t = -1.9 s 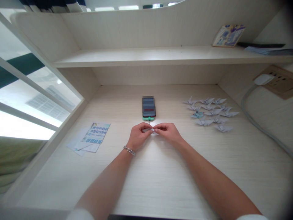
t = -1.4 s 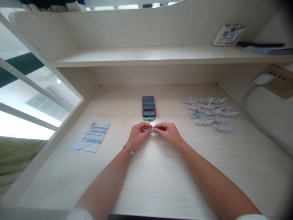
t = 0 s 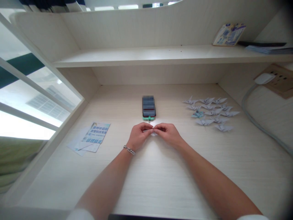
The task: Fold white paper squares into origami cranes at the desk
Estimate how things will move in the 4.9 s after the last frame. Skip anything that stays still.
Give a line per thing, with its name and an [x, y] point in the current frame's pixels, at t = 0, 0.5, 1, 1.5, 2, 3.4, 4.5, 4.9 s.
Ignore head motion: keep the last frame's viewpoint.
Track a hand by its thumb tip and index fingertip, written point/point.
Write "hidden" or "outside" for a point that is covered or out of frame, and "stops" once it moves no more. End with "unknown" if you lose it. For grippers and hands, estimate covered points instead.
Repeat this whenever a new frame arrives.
right hand: [156, 131]/[153, 130] [156, 129]/[154, 127] [156, 129]/[156, 125] [156, 130]/[155, 132] stops

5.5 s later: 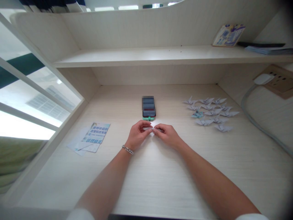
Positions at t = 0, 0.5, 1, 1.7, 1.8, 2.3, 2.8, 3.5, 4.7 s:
left hand: [152, 130]/[151, 125] [152, 128]/[148, 121] [152, 129]/[149, 122] [152, 128]/[148, 123] [152, 128]/[148, 123] [152, 130]/[151, 127] [152, 130]/[153, 131] [154, 130]/[152, 127] [152, 128]/[150, 125]
right hand: [155, 130]/[153, 132] [155, 129]/[153, 131] [155, 128]/[154, 130] [156, 128]/[154, 129] [156, 128]/[154, 129] [156, 129]/[154, 127] [157, 128]/[155, 128] [155, 128]/[154, 127] [155, 127]/[152, 125]

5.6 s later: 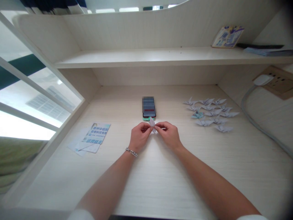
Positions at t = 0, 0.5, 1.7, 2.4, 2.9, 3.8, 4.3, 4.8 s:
left hand: [153, 128]/[152, 128] [153, 129]/[153, 127] [155, 131]/[157, 128] [156, 131]/[161, 128] [156, 130]/[155, 127] [154, 129]/[155, 126] [153, 128]/[150, 123] [154, 129]/[152, 125]

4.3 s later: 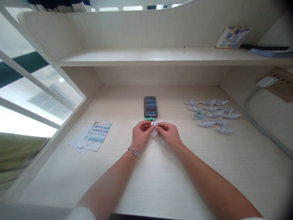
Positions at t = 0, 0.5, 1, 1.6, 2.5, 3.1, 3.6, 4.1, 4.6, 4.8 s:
white origami paper crane: [155, 128] [155, 130] [155, 132] [156, 133] stops
left hand: [154, 128]/[151, 123] [155, 128]/[153, 124] [156, 128]/[156, 128] [158, 132]/[157, 130] [159, 134]/[158, 133] [160, 134]/[158, 133] [160, 134]/[159, 133] [161, 134]/[159, 133] [160, 133]/[159, 132] [159, 132]/[158, 131]
right hand: [156, 127]/[155, 127] [156, 127]/[155, 127] [157, 126]/[156, 126] [157, 127]/[157, 127] [158, 128]/[160, 124] [159, 126]/[161, 124] [160, 125]/[163, 123] [159, 126]/[161, 123] stops

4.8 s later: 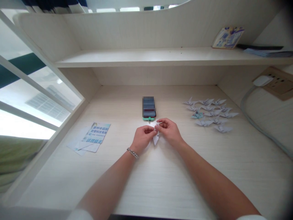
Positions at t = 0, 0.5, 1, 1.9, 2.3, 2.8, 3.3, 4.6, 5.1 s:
white origami paper crane: [156, 134] [152, 127] [150, 128] [157, 126] [159, 127] [160, 127] [154, 125] stops
left hand: [158, 132]/[157, 131] [153, 127]/[152, 126] [152, 127]/[151, 127] [156, 130]/[156, 131] [158, 131]/[157, 132] [158, 130]/[158, 131] [153, 127]/[154, 125] [154, 128]/[151, 125] [154, 130]/[152, 127]
right hand: [156, 127]/[157, 123] [153, 129]/[154, 130] [152, 130]/[153, 132] [162, 120]/[161, 118] [161, 120]/[160, 120] [164, 118]/[161, 118] [156, 126]/[157, 124] [156, 127]/[157, 124] [156, 128]/[156, 126]

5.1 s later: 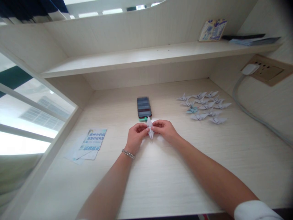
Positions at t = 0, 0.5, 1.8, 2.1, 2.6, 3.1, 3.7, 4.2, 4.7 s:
left hand: [150, 130]/[148, 127] [150, 131]/[148, 129] [150, 130]/[147, 127] [150, 131]/[147, 127] [150, 130]/[144, 126] [150, 129]/[146, 126] [149, 128]/[142, 125] [148, 128]/[145, 123] [149, 129]/[149, 127]

